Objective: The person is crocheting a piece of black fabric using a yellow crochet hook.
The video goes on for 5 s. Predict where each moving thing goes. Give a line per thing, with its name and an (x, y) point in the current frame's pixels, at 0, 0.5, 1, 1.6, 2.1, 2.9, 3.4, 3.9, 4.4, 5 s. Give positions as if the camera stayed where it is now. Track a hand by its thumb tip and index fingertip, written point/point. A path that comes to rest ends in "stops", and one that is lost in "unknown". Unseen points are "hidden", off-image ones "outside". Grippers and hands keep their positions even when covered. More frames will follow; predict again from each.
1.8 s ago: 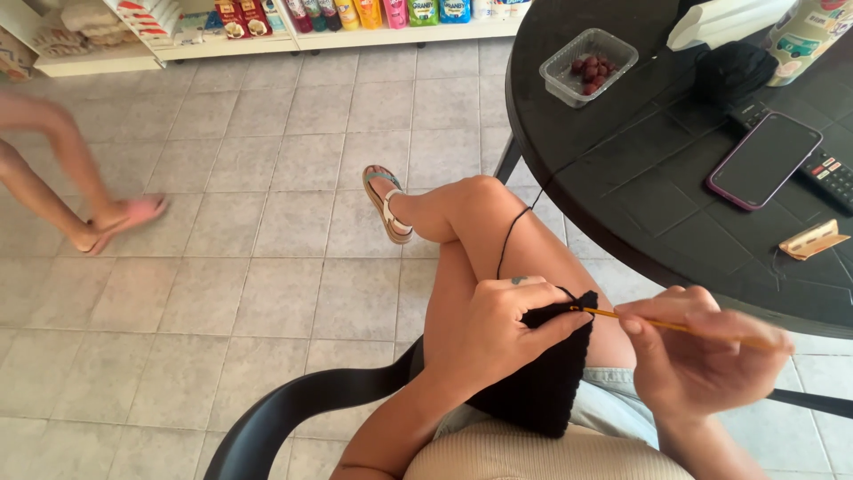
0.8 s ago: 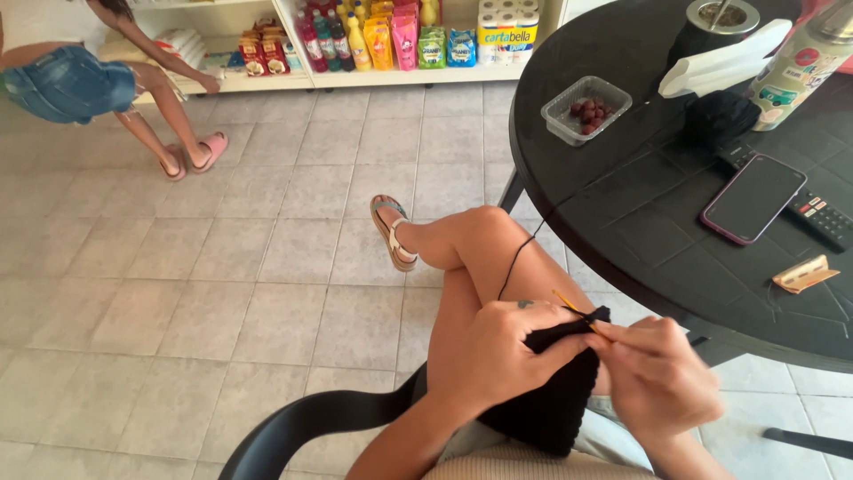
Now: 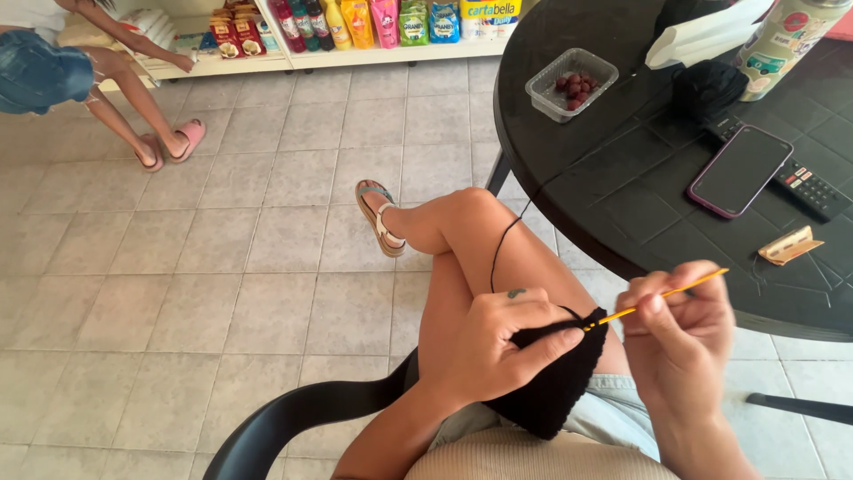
yellow crochet hook: (654, 300) (614, 355) (669, 320) (648, 305) (655, 321) (623, 397) (689, 351) (683, 341) (658, 372) (699, 327)
black crocheted fabric: (549, 376) (544, 371) (562, 389) (552, 400) (559, 395) (558, 386) (589, 384) (582, 384) (587, 395) (581, 421)
left hand: (576, 333)/(580, 332) (578, 309)/(565, 308) (591, 362)/(584, 366) (585, 384)/(527, 381) (603, 362)/(605, 356) (601, 339)/(586, 331) (601, 363)/(610, 351) (607, 351)/(590, 349) (610, 360)/(620, 356) (607, 405)/(634, 397)
right hand: (647, 301)/(676, 291) (589, 333)/(603, 348) (652, 325)/(668, 323) (642, 304)/(652, 301) (647, 319)/(663, 329) (596, 374)/(618, 393) (667, 353)/(709, 362) (669, 344)/(710, 347) (629, 370)/(647, 385) (699, 334)/(703, 324)

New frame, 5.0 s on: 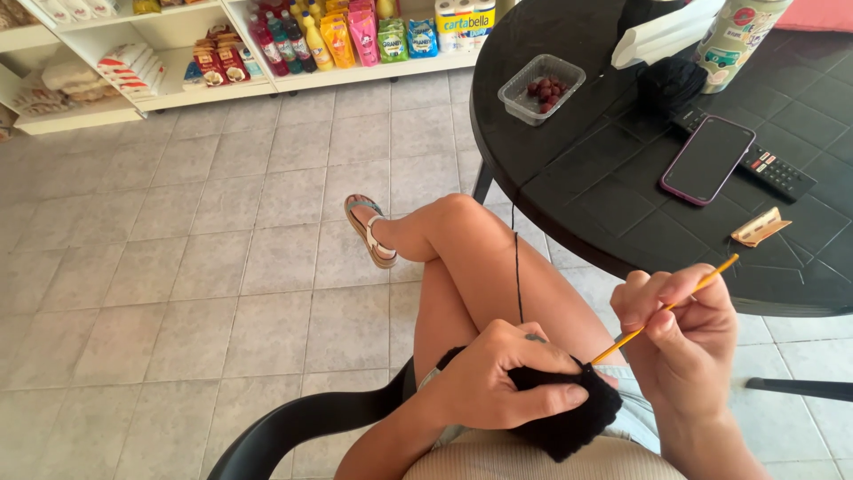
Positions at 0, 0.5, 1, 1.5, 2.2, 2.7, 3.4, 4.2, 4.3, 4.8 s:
yellow crochet hook: (662, 311) (621, 313) (677, 328) (634, 382) (642, 354) (665, 346) (655, 332) (635, 351) (637, 355) (645, 327)
black crocheted fabric: (560, 411) (553, 397) (549, 385) (548, 377) (579, 376) (572, 376) (572, 381) (571, 386) stops
left hand: (582, 392)/(608, 382) (579, 361)/(565, 373) (577, 342)/(573, 331) (568, 329)/(558, 320) (588, 349)/(603, 333) (576, 341)/(585, 335) (578, 345)/(581, 346) (585, 347)/(598, 336) (589, 354)/(604, 334) (595, 351)/(609, 332)
right hand: (661, 317)/(667, 307) (623, 305)/(635, 315) (655, 323)/(681, 326) (605, 366)/(625, 382) (610, 351)/(642, 362) (643, 345)/(674, 353) (651, 328)/(669, 335) (602, 352)/(628, 363) (609, 352)/(636, 361) (635, 332)/(655, 331)

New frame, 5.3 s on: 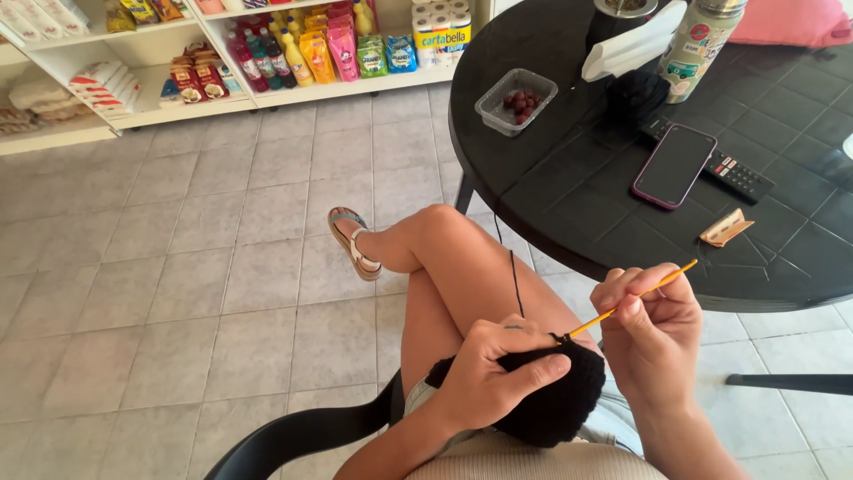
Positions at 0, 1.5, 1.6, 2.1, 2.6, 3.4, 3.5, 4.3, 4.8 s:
yellow crochet hook: (626, 303) (570, 308) (572, 305) (568, 304) (582, 310) (671, 328) (673, 339) (635, 341) (612, 309)
black crocheted fabric: (550, 396) (507, 372) (506, 371) (517, 376) (518, 381) (552, 367) (553, 366) (555, 373) (541, 378)
left hand: (568, 359)/(570, 364) (476, 318)/(484, 323) (460, 322)/(447, 341) (529, 380)/(521, 324) (528, 337)/(549, 344) (550, 327)/(562, 308) (550, 328)/(561, 307) (560, 337)/(572, 320) (555, 336)/(558, 330)
right hand: (626, 300)/(632, 300) (565, 311)/(571, 310) (567, 309)/(573, 309) (565, 304)/(572, 306) (573, 313)/(585, 311) (651, 323)/(695, 322) (651, 333)/(708, 331) (624, 345)/(656, 350) (616, 305)/(638, 305)

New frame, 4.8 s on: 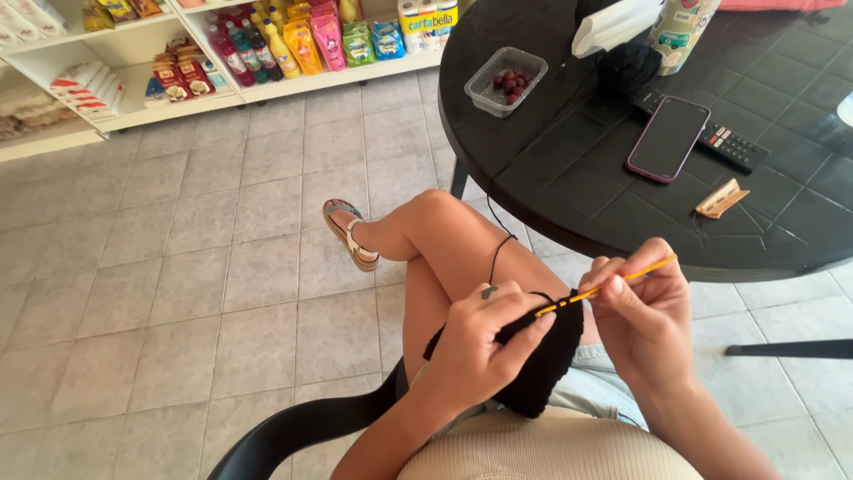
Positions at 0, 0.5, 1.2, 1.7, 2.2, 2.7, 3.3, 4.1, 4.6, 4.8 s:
yellow crochet hook: (605, 285) (590, 330) (626, 284) (607, 286) (649, 303) (628, 348) (626, 316) (627, 337) (618, 344) (625, 339)
black crocheted fabric: (536, 357) (535, 357) (542, 384) (540, 382) (540, 368) (534, 362) (551, 354) (542, 363) (553, 374) (562, 378)
left hand: (548, 315)/(551, 309) (552, 306)/(550, 297) (558, 354)/(551, 364) (564, 350)/(557, 356) (567, 328)/(558, 320) (558, 311)/(540, 320) (546, 321)/(556, 326) (554, 315)/(549, 299) (569, 343)/(585, 323) (577, 358)/(589, 324)
right hand: (609, 281)/(631, 279) (572, 321)/(583, 332) (627, 281)/(636, 278) (613, 272)/(619, 278) (645, 300)/(659, 304) (602, 344)/(584, 345) (614, 318)/(638, 324) (621, 344)/(639, 352) (592, 349)/(610, 354) (614, 348)/(633, 346)

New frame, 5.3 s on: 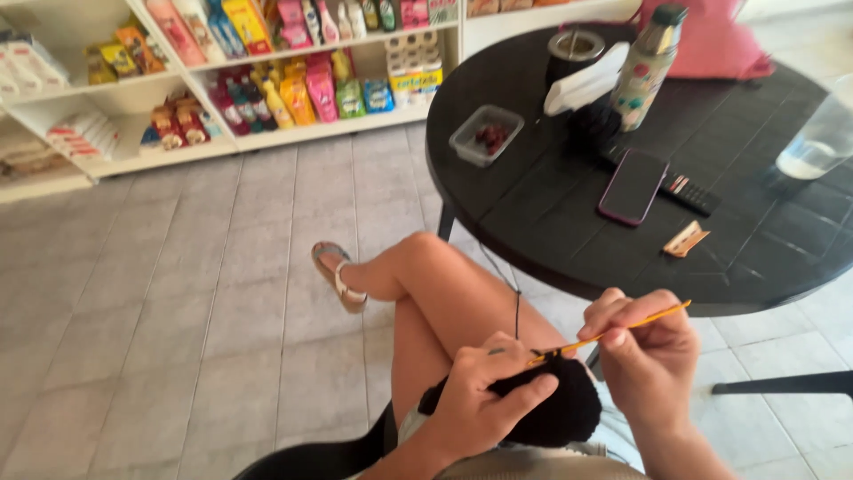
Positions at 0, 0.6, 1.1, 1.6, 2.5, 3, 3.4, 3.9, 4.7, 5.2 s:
yellow crochet hook: (610, 333) (613, 322) (581, 329) (556, 351) (550, 348) (556, 345) (576, 339) stops
black crocheted fabric: (546, 403) (536, 418) (536, 406) (517, 406) (518, 393) (531, 397) (540, 394) (541, 394) (538, 389) (533, 389)
left hand: (551, 376)/(540, 380) (547, 391)/(572, 384) (547, 375)/(551, 373) (508, 367)/(515, 362) (469, 384)/(466, 388) (521, 393)/(540, 381) (534, 383)/(553, 368) (537, 374)/(548, 369) (529, 354)/(532, 338) (523, 350)/(533, 342)
right hand: (609, 335)/(618, 332) (616, 318)/(621, 316) (589, 320)/(594, 327) (555, 354)/(554, 357) (549, 348)/(551, 352) (553, 345)/(553, 348) (571, 340)/(573, 343) (579, 338)/(584, 340) (577, 334)/(588, 340) (579, 339)/(592, 341)

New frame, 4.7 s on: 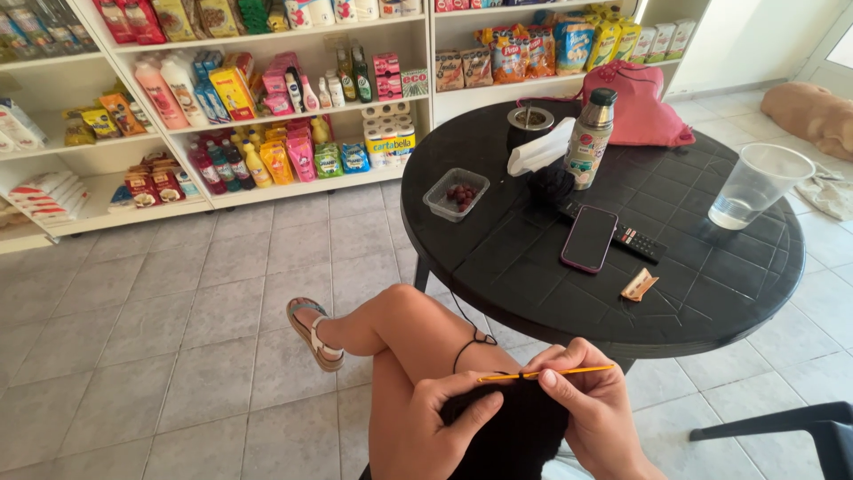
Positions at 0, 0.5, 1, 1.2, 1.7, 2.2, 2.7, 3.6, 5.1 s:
yellow crochet hook: (546, 373) (547, 376) (569, 350) (584, 355) (592, 397) (553, 407) (591, 376) (564, 422) (543, 378)
black crocheted fabric: (510, 427) (504, 426) (509, 420) (512, 420) (509, 420) (502, 420) (505, 418) (508, 428) (506, 444)
left hand: (500, 392)/(502, 378) (493, 386)/(502, 380) (495, 383)/(507, 379) (497, 383)/(510, 377) (497, 387)/(509, 374) (508, 392)/(510, 379) (502, 394)/(506, 385) (514, 385)/(513, 376) (516, 419)/(525, 409)
right hand: (542, 372)/(552, 377) (544, 376)/(555, 378) (568, 346)/(573, 351) (578, 353)/(585, 355) (579, 397)/(598, 393) (531, 406)/(548, 409) (583, 378)/(594, 379) (541, 405)/(556, 416) (548, 365)/(551, 373)

